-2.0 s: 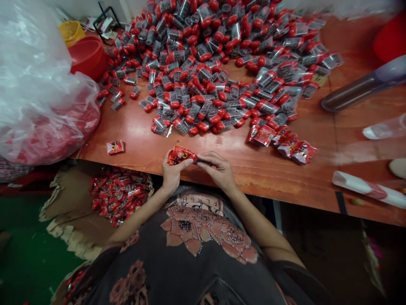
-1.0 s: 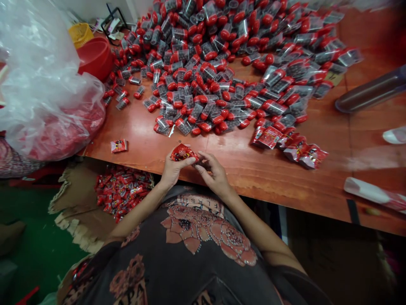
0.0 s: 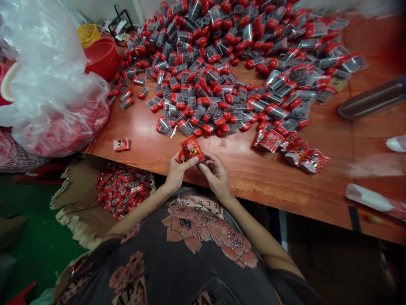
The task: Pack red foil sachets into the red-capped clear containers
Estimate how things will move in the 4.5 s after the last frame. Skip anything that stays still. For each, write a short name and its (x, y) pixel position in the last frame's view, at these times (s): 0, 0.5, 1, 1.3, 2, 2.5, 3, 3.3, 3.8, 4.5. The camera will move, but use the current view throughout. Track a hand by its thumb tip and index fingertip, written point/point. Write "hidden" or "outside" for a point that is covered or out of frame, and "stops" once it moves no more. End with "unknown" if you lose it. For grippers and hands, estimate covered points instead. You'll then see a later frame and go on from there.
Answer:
red foil sachet: (192, 149) (188, 154) (184, 152) stops
left hand: (197, 157)/(193, 154) (191, 151)/(190, 152) (192, 152)/(188, 153) (192, 153)/(188, 150) (192, 155)/(187, 151) (192, 156)/(188, 152) (196, 159)/(191, 152) (192, 157)/(190, 151) stops

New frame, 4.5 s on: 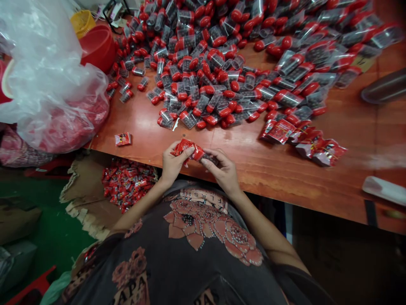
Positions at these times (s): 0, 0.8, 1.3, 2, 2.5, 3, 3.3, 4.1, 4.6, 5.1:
red-capped clear container: (203, 155) (204, 157) (197, 170) (204, 161) (204, 158) (203, 156) (203, 153) (203, 158) (201, 154) hidden
red foil sachet: (187, 148) (187, 147) (186, 146) (183, 145) (187, 148) (189, 148) (189, 146) (191, 145) (193, 146) (196, 149)
left hand: (194, 148)/(191, 145) (194, 148)/(190, 147) (191, 146)/(189, 146) (187, 142)/(184, 146) (193, 147)/(190, 148) (196, 150)/(191, 148) (198, 154)/(192, 151) (202, 151)/(196, 150) (201, 152)/(196, 153) (197, 149)/(195, 152)
right hand: (203, 161)/(202, 149) (206, 162)/(202, 150) (197, 169)/(192, 152) (204, 161)/(203, 156) (206, 156)/(205, 151) (206, 157)/(205, 148) (203, 160)/(203, 146) (200, 161)/(204, 147) (199, 162)/(203, 143) (206, 157)/(208, 153)

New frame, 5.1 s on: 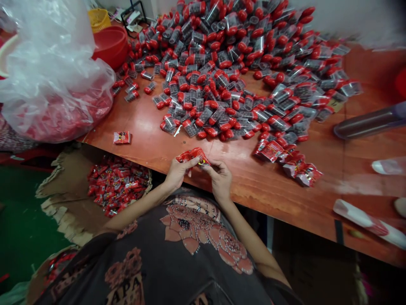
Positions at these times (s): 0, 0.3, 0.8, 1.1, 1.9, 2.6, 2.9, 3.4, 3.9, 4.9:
red foil sachet: (199, 157) (213, 158) stops
red-capped clear container: hidden hidden hidden (189, 125) (180, 150) (181, 153) (183, 154) (187, 154) hidden hidden
red foil sachet: hidden hidden hidden hidden (165, 149) (166, 144) (170, 145) (174, 143) (198, 155) hidden
red foil sachet: (183, 157) (181, 156) (174, 152) (162, 149) (159, 148) (159, 147) (164, 151) (164, 149) (179, 156) (153, 148)
left hand: (199, 157)/(196, 160) (190, 154)/(191, 149) (185, 152)/(182, 151) (168, 142)/(165, 143) (168, 142)/(166, 141) (175, 144)/(171, 143) (183, 150)/(178, 147) (184, 148)/(180, 147) (191, 156)/(190, 151) (152, 141)/(150, 143)
right hand: (205, 165)/(207, 162) (219, 162)/(220, 161) (189, 155)/(188, 147) (187, 131)/(188, 124) (182, 156)/(179, 144) (185, 156)/(183, 143) (187, 156)/(184, 144) (188, 159)/(191, 141) (205, 163)/(204, 155) (169, 128)/(169, 120)

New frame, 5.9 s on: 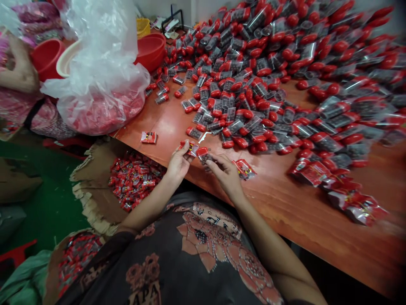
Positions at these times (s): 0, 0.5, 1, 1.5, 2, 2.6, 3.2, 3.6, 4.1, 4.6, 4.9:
red-capped clear container: (206, 157) (205, 161) (207, 157) (210, 158) (211, 160) (210, 160) (211, 162) (213, 163) stops
red foil sachet: (190, 149) (191, 149) (193, 144) (198, 144) (203, 142) (205, 143) (209, 142) (209, 143) (217, 143) (212, 144) (211, 144)
left hand: (189, 142)/(187, 142) (196, 143)/(192, 135) (203, 149)/(198, 147) (208, 153)/(204, 147) (209, 155)/(206, 148) (212, 155)/(209, 151) (214, 152)/(212, 149) (220, 156)/(217, 157) (222, 155)/(219, 144) (214, 157)/(215, 153) (203, 151)/(211, 151)
right hand: (208, 162)/(204, 154) (208, 165)/(203, 153) (212, 166)/(209, 148) (213, 169)/(211, 149) (215, 169)/(216, 150) (214, 168)/(220, 149) (213, 168)/(219, 150) (214, 170)/(218, 156) (218, 170)/(227, 151) (218, 167)/(222, 153) (219, 167)/(223, 152)

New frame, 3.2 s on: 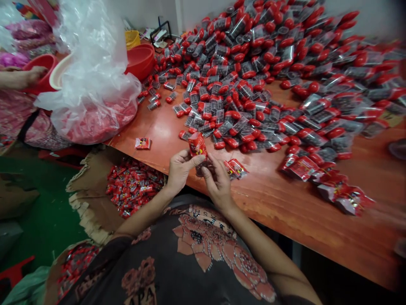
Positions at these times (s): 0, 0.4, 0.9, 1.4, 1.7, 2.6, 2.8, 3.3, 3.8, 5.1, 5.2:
red foil sachet: (197, 146) (197, 146) (205, 146) (201, 147) (200, 146) (198, 152) (196, 152) (195, 153) (194, 157) (199, 159) (199, 159)
left hand: (203, 155)/(201, 152) (208, 158)/(206, 159) (210, 157)/(207, 147) (203, 160)/(204, 156) (192, 154)/(200, 153) (193, 148)/(190, 151) (190, 148)/(188, 150) (204, 165)/(199, 156) (207, 168)/(202, 151) (202, 159)/(199, 157) (202, 160)/(200, 157)
right hand: (204, 170)/(208, 153) (205, 171)/(207, 158) (209, 171)/(215, 153) (209, 169)/(212, 155) (210, 169)/(212, 154) (207, 169)/(206, 155) (207, 170)/(206, 156) (207, 172)/(208, 157) (206, 175)/(209, 168) (205, 173)/(208, 162) (203, 174)/(207, 158)

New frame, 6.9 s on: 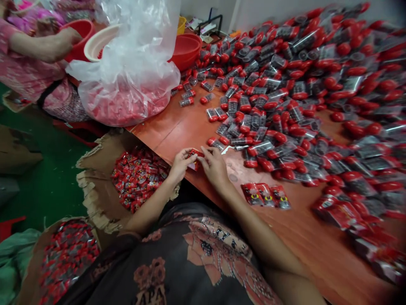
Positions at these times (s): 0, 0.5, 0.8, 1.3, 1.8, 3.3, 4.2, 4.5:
small stack of red foil sachets: (194, 159) (199, 166) (198, 169) (200, 172) (194, 175) (180, 147) (182, 144) (182, 144)
bunch of red foil sachets: hidden hidden hidden hidden (208, 166) (200, 197) (215, 169) (213, 168)
left hand: (198, 155)/(194, 150) (197, 155)/(197, 155) (198, 158)/(203, 156) (196, 157)/(208, 158) (195, 164)/(201, 169) (170, 151)/(173, 145) (221, 169)/(220, 165) (223, 171)/(219, 167)
right hand: (200, 157)/(197, 149) (205, 160)/(201, 160) (206, 164)/(202, 156) (206, 171)/(199, 168) (222, 163)/(220, 162) (206, 186)/(207, 187) (236, 168)/(235, 161) (224, 170)/(225, 164)

